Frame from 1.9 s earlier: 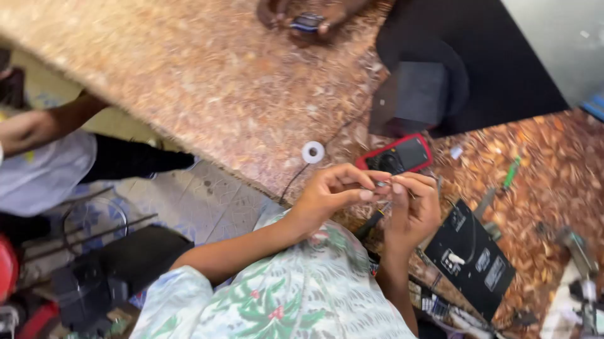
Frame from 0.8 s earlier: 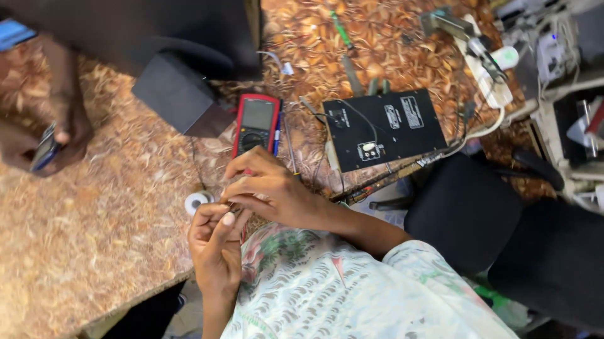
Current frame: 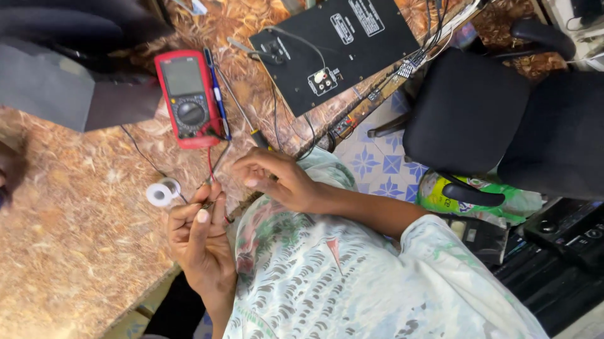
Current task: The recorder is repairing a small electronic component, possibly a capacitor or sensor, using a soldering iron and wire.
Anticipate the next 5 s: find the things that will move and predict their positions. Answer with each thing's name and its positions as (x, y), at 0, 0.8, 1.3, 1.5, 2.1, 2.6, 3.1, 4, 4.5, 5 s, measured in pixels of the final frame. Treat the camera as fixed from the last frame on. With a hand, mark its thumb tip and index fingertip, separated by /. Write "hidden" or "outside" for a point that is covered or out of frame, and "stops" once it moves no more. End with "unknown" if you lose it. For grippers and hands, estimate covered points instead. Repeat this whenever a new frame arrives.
small round metal electronic component with leads: (209, 191) (183, 224) (189, 216) (197, 214) (209, 215) (208, 206) (207, 204) (212, 200) stops
left hand: (202, 214)/(194, 209) (191, 246)/(186, 244) (194, 230)/(193, 228) (201, 227)/(201, 224) (213, 228)/(212, 225) (212, 220)/(210, 218) (212, 216)/(209, 214) (215, 214)/(215, 212) stops
right hand: (246, 182)/(236, 169) (251, 207)/(254, 203) (232, 171)/(223, 149) (225, 134)/(212, 111) (248, 115)/(238, 113) (254, 129)/(247, 127) (256, 125)/(251, 123) (258, 129)/(255, 127) (226, 127)/(217, 127) unknown

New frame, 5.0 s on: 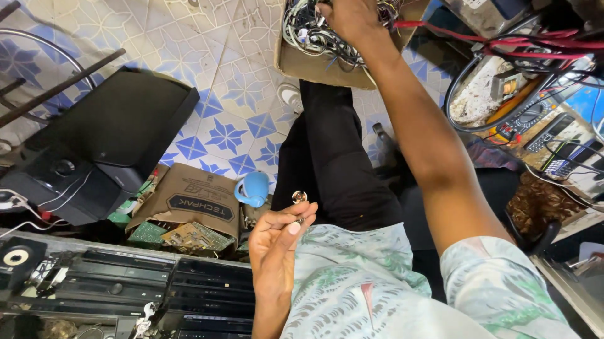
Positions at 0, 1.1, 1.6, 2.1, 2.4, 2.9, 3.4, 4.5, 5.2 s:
small round metal electronic component with leads: (299, 197) (302, 191) (300, 182) (295, 183) (298, 178) (297, 177) (295, 176) (293, 169) (288, 162)
left hand: (295, 226)/(294, 219) (296, 217)/(295, 211) (297, 211)/(295, 204) (293, 209)/(292, 202) (295, 207)/(295, 202) (293, 203)/(293, 197) (294, 205)/(293, 199) (294, 198)/(293, 193) (291, 190)/(291, 185)

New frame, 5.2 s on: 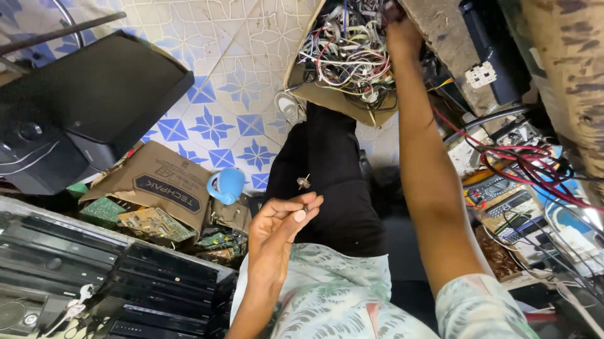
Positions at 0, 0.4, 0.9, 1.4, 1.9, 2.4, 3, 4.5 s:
small round metal electronic component with leads: (303, 183) (321, 184) (309, 182) (317, 188) (321, 183) (324, 181) (318, 179) (307, 182)
cardboard box of tangled wires: (349, 61) (349, 61) (349, 61) (349, 61) (349, 61) (342, 75) (354, 74) (382, 65)
left hand: (301, 213)/(301, 208) (313, 215)/(314, 211) (301, 212)/(302, 208) (311, 215)/(310, 210) (312, 212)/(311, 206) (310, 211)/(310, 204) stops
right hand: (396, 14)/(404, 11) (305, 87)/(298, 56) (382, 46)/(389, 41) (389, 34)/(400, 23) (384, 39)/(403, 21) (362, 96)/(376, 62) (381, 97)/(399, 74) (404, 119)/(415, 102)

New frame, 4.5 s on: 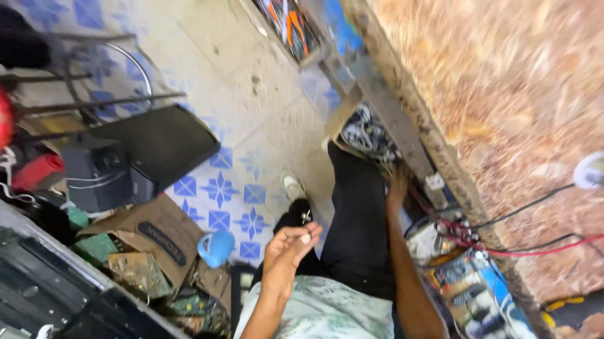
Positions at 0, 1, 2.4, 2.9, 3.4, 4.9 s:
small round metal electronic component with leads: (306, 216) hidden hidden (371, 327) (361, 331) hidden
cardboard box of tangled wires: (363, 134) (348, 133) stops
left hand: (306, 237)/(305, 232) (292, 208)/(291, 200) outside outside outside outside
right hand: (389, 180)/(396, 166) (398, 166)/(396, 158) (379, 250)/(355, 246) (398, 279)/(385, 291) (401, 283)/(382, 297) (395, 292)/(376, 299)

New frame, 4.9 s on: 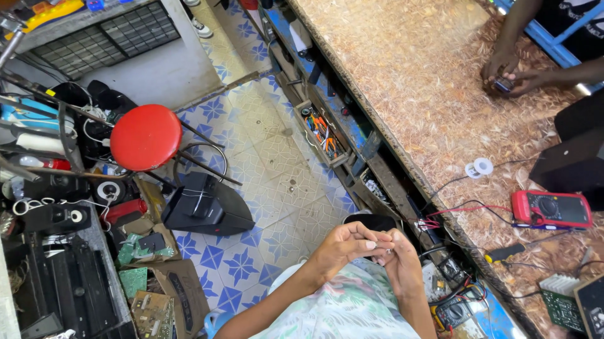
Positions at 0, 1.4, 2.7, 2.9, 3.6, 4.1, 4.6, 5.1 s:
small round metal electronic component with leads: hidden hidden hidden hidden (460, 229) (472, 226) (471, 224) (422, 229)
left hand: (371, 244)/(374, 239) (371, 243)/(373, 240) (426, 223)/(422, 220) (423, 218)/(420, 213) (462, 222)/(459, 219) (466, 224)/(467, 219) (459, 218)/(457, 209) (422, 220)/(426, 214)
right hand: (398, 234)/(388, 245) (392, 246)/(384, 241) (438, 229)/(426, 223) (448, 224)/(431, 214) (484, 235)/(475, 231) (492, 234)/(479, 231) (494, 227)/(479, 226) (436, 224)/(425, 224)

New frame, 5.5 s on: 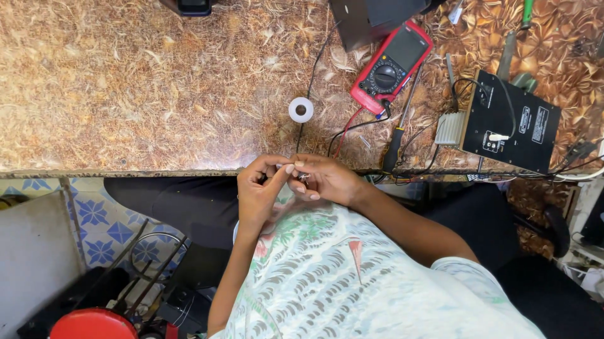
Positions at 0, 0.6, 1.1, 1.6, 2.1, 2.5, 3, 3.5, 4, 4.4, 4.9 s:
small round metal electronic component with leads: (303, 176) (306, 152) (309, 140) (313, 147) (313, 147) (313, 147) (313, 147) (313, 147) (313, 147) (313, 147) hidden
soldering iron: hidden hidden hidden hidden hidden hidden (434, 107) (392, 123) (385, 126) (387, 126) (365, 137)
left hand: (289, 167)/(289, 163) (296, 141)/(297, 136) (298, 128)/(296, 129) (299, 138)/(297, 135) (302, 143)/(300, 144) (304, 138)/(301, 137) (308, 134)/(306, 132) (307, 135)/(305, 133) (308, 135)/(305, 136) (308, 137)/(306, 137) (312, 144)/(310, 145)
right hand: (300, 163)/(295, 173) (304, 141)/(296, 147) (314, 142)/(301, 134) (481, 99)/(463, 98) outside/(600, 101) outside/(600, 115) (448, 108)/(442, 102) (402, 114)/(397, 119) (393, 116)/(390, 122) (397, 117)/(394, 123) (364, 166)/(363, 148)

